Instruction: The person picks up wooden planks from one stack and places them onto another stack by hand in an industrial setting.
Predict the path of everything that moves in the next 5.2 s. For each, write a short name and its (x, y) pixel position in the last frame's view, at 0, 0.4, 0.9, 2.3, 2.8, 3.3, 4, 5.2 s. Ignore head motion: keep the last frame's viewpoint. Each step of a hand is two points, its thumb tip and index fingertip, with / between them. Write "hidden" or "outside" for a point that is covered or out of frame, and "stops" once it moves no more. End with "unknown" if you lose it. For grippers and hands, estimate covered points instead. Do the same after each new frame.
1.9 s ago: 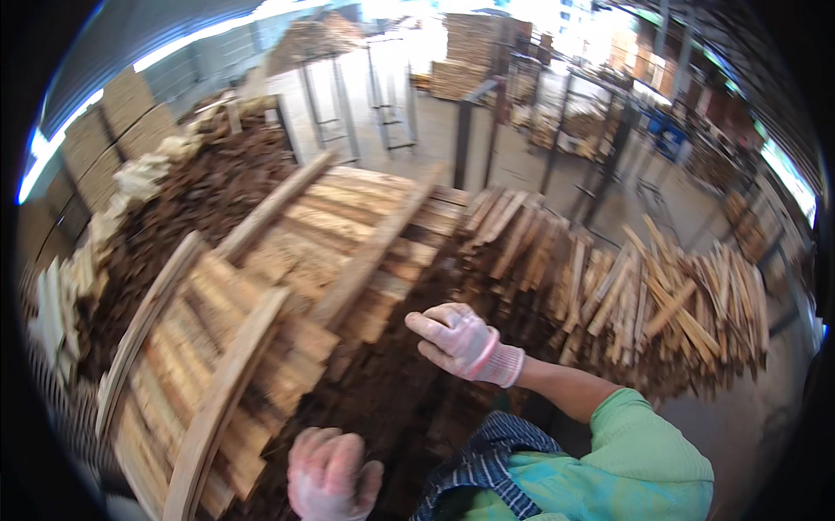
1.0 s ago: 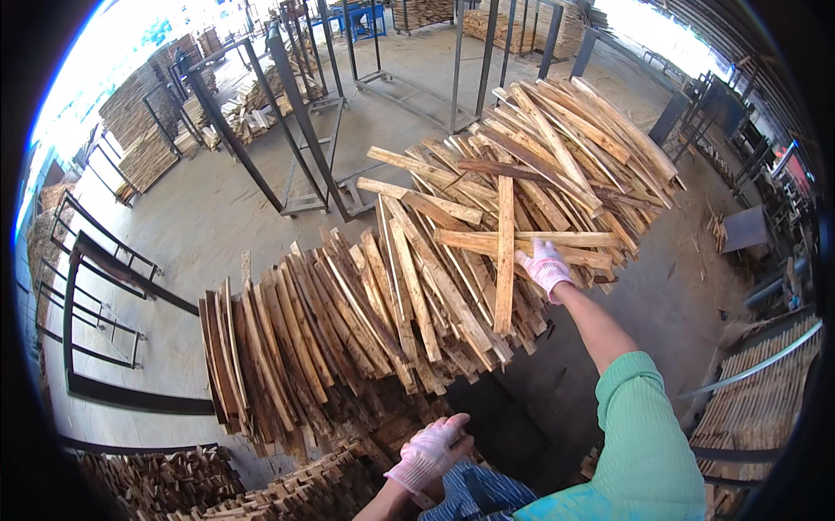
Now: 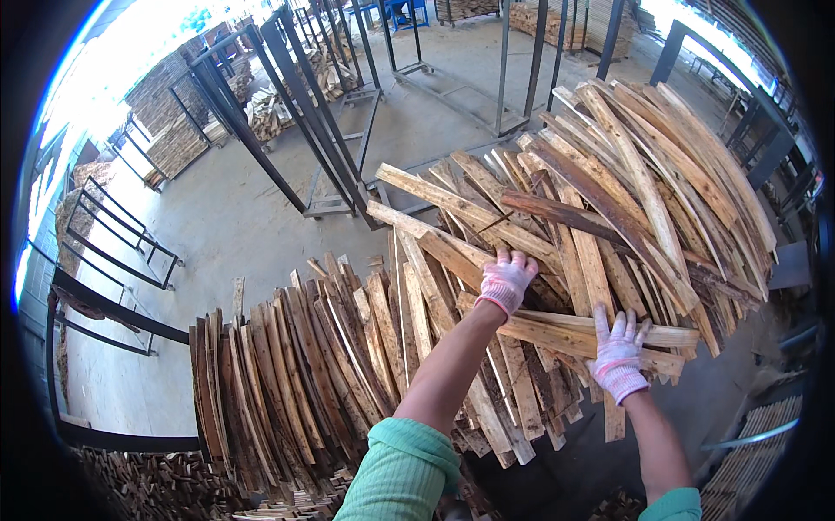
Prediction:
bundle of wooden planks: (574, 319) (569, 320) (561, 331) (491, 356) (510, 339) (502, 339) (441, 402) (335, 498)
dark bark-edged plank: (611, 215) (611, 215) (611, 215) (611, 215) (483, 297) (483, 312) (437, 392) (200, 520)
left hand: (518, 283)/(529, 262) (495, 245)/(487, 231) (551, 406)/(552, 391) (495, 361)/(464, 358) (510, 360)/(471, 359) (504, 382)/(469, 372) (446, 435)/(461, 421) (327, 506)/(338, 487)
right hand: (588, 365)/(605, 304) (587, 363)/(605, 303) (592, 360)/(601, 297) (638, 249)/(650, 214) (536, 357)/(562, 324) (492, 347)/(535, 320) (446, 426)/(479, 378) outside/(345, 470)

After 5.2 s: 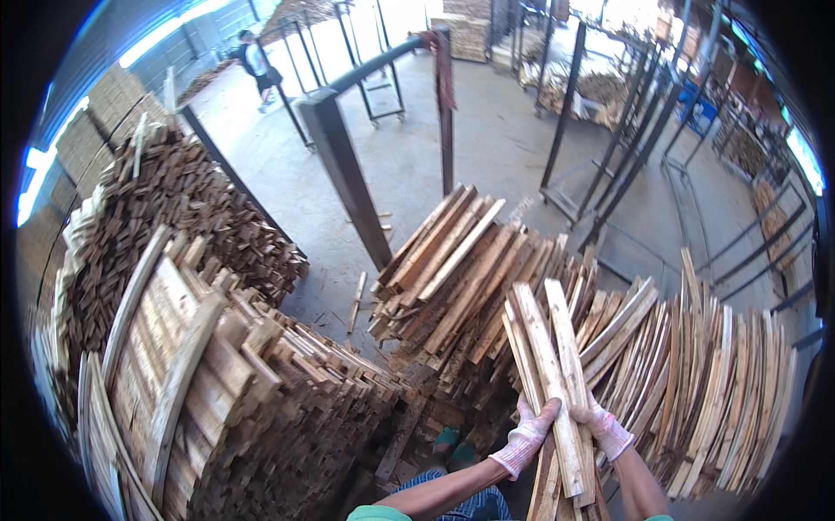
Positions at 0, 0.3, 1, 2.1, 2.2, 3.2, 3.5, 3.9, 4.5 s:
bundle of wooden planks: (557, 397) (487, 329) (162, 380) (176, 371) (172, 376) (172, 368) (174, 376) (176, 367) (184, 360)
dark bark-edged plank: (535, 347) (481, 314) (175, 392) (183, 373) (181, 379) (164, 379) (174, 368) (190, 317) (199, 305)
left hand: (556, 398)/(525, 392) (504, 398)/(406, 312) (127, 377)/(117, 370) (122, 351)/(114, 355) (126, 362)/(117, 368) (123, 403)/(108, 384) (122, 407)/(108, 391) (139, 350)/(119, 347) (134, 368)/(123, 361)
right hand: (572, 412)/(569, 384) (557, 341)/(513, 304) (117, 359)/(122, 296) (149, 327)/(152, 283) (149, 336)/(150, 292) (138, 373)/(138, 340) (143, 367)/(137, 325) (163, 331)/(152, 285) (169, 313)/(155, 267)

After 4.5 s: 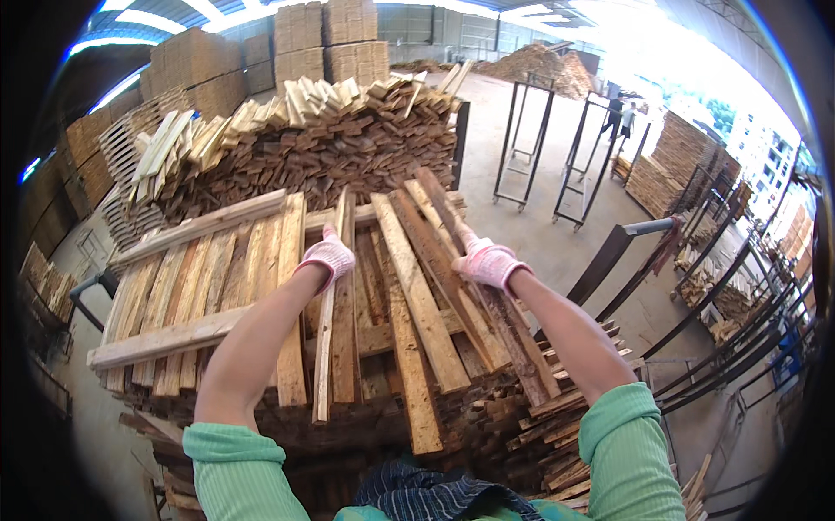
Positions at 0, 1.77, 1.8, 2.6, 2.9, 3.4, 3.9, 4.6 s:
bundle of wooden planks: (411, 293) (392, 304) (381, 302) (324, 306) (316, 309) (317, 308) (336, 303) (336, 303)
dark bark-edged plank: (489, 280) (438, 284) (427, 285) (417, 304) (383, 302) (408, 312) (371, 296) (353, 281)
left hand: (345, 255)/(328, 238) (391, 284)/(376, 233) (381, 277)/(366, 227) (335, 260)/(331, 246) (322, 250)/(324, 236) (326, 265)/(322, 249) (329, 268)/(327, 243) (360, 207)/(352, 191)
right hand: (457, 263)/(459, 222) (431, 246)/(436, 226) (424, 245)/(428, 229) (387, 272)/(402, 228) (345, 280)/(348, 233) (377, 288)/(392, 246) (353, 262)/(371, 222) (496, 358)/(501, 333)

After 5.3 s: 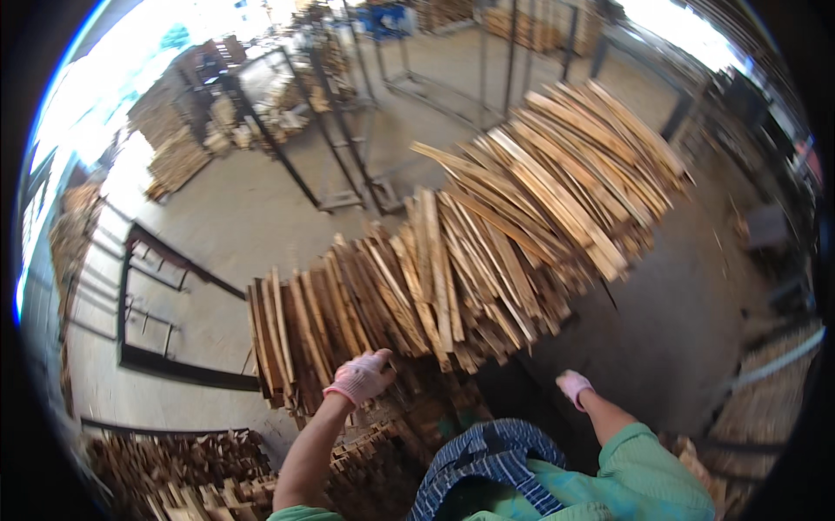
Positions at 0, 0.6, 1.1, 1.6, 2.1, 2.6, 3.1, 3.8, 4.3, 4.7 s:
bundle of thin wooden planks: (485, 274) (485, 274) (483, 255) (476, 246) (448, 268) (441, 286) (431, 311) (418, 348) (359, 389) (337, 402)
flat brown wooden slat: (496, 224) (496, 224) (496, 224) (496, 224) (463, 203) (448, 221) (440, 246) (432, 260) (340, 348) (344, 355)
left hand: (395, 372)/(387, 357) (481, 343)/(479, 342) (498, 304)/(489, 322) (487, 306)/(477, 327) (457, 318)/(447, 333) (453, 339)/(438, 343) (465, 370)/(440, 357) (443, 321)/(426, 320) (354, 351)/(377, 353) (352, 366)/(374, 368)
right hand: (563, 386)/(564, 388) (528, 291)/(551, 284) (513, 298)/(535, 290) (490, 289)/(517, 279) (477, 307)/(494, 295) (467, 313)/(476, 317) (480, 329)/(478, 333) (464, 319)/(456, 326) (368, 340)/(372, 363) (362, 357)/(370, 374)

